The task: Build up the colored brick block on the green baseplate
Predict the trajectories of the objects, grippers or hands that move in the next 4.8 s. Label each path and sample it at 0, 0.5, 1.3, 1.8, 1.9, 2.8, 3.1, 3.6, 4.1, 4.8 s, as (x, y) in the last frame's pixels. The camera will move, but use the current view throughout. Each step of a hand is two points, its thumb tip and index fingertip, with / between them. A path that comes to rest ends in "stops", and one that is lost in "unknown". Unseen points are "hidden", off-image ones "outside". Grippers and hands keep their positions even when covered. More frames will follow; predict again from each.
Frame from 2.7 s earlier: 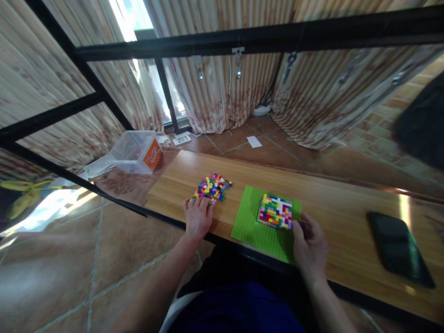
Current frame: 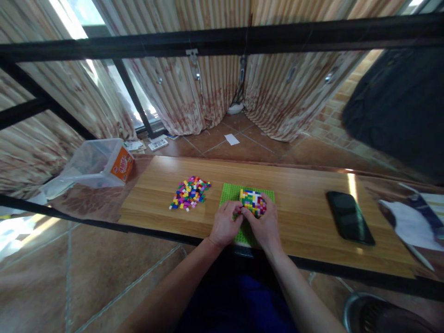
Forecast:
small white brick: hidden hidden hidden (233, 207) (237, 209) (243, 206) (242, 207) (240, 207) hidden hidden
left hand: (242, 214)/(244, 209) (204, 217)/(206, 211) (189, 213)/(193, 213) (231, 209)/(237, 208) (237, 209)/(243, 208) (242, 207)/(246, 206) (240, 209)/(245, 207) (238, 205)/(239, 200) (245, 203)/(241, 198) (203, 209)/(203, 204)
right hand: (245, 208)/(261, 194) (279, 213)/(282, 206) (272, 218)/(272, 215) stops

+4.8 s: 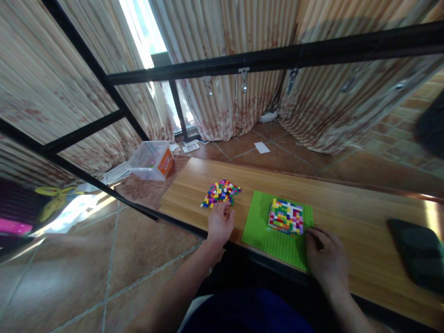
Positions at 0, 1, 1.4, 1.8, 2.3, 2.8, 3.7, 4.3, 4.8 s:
left hand: (232, 210)/(233, 206) (251, 215)/(256, 215) (270, 217)/(276, 218) (273, 217)/(279, 218) (273, 216)/(280, 216) (274, 213)/(275, 209) (275, 215)/(272, 209) (212, 210)/(215, 206) (217, 208)/(219, 206)

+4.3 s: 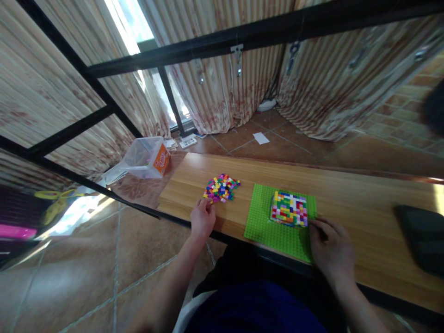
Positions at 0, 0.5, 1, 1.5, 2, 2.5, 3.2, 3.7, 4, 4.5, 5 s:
left hand: (212, 206)/(214, 202) (216, 204)/(218, 201) (222, 201)/(221, 201) (222, 203)/(224, 204) (249, 209)/(254, 211) (271, 208)/(277, 203) (274, 207)/(275, 202) (280, 207)/(274, 201) (265, 205)/(261, 201) (217, 201)/(217, 196) (220, 201)/(222, 196)

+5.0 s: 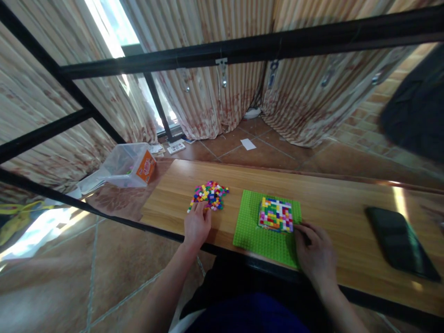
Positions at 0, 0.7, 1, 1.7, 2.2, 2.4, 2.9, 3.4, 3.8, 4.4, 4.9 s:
small yellow brick: hidden (253, 216) (258, 217) (261, 216) (261, 218) (262, 218) (257, 214) (264, 217) (264, 217) hidden hidden
left hand: (209, 210)/(210, 205) (258, 219)/(254, 214) (262, 220)/(259, 215) (262, 219)/(262, 216) (262, 221)/(259, 216) (262, 222)/(262, 220) (257, 213)/(260, 216) (263, 213)/(263, 215) (263, 214)/(264, 218) (207, 212)/(209, 207) (206, 208)/(208, 208)

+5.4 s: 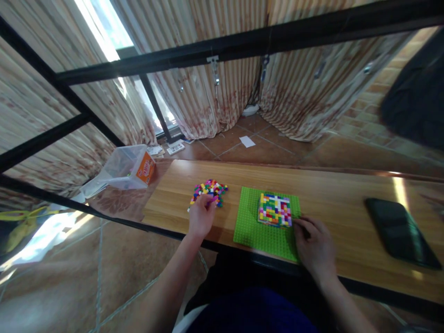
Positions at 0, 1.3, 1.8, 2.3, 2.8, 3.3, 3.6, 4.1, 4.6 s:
small pink brick: (214, 199) (266, 192) stops
left hand: (214, 202)/(215, 201) (261, 194)/(264, 194) (263, 194)/(265, 197) (264, 192)/(264, 198) (263, 192)/(264, 197) (263, 194)/(265, 198) (250, 206)/(256, 193) (200, 217)/(203, 207) (200, 196)/(196, 186)
right hand: (296, 225)/(292, 222) (295, 224)/(292, 221) (295, 224)/(291, 222) (296, 224)/(291, 221) (296, 224)/(291, 222) (296, 224)/(291, 222) (296, 225)/(291, 222) (303, 224)/(300, 221) (224, 196)/(225, 188)

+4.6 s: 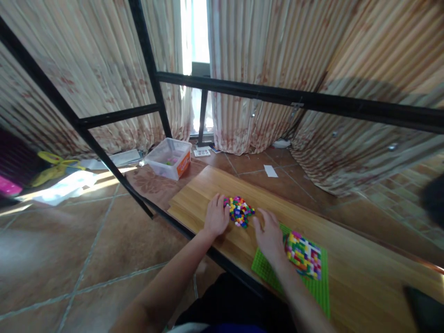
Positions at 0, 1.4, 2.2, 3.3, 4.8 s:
pile of loose colored bricks: (239, 211) (247, 224) (248, 223) (257, 219) (257, 219)
small blue brick: hidden hidden (252, 241) (260, 241) (350, 271)
left hand: (227, 207)/(226, 197) (231, 213)/(236, 208) (231, 211)/(235, 207) (262, 243)/(257, 240) (248, 230)/(249, 228)
right hand: (255, 218)/(255, 209) (259, 237)/(255, 228) (255, 244)/(251, 239) (257, 245)/(253, 239) (356, 279)/(344, 270)

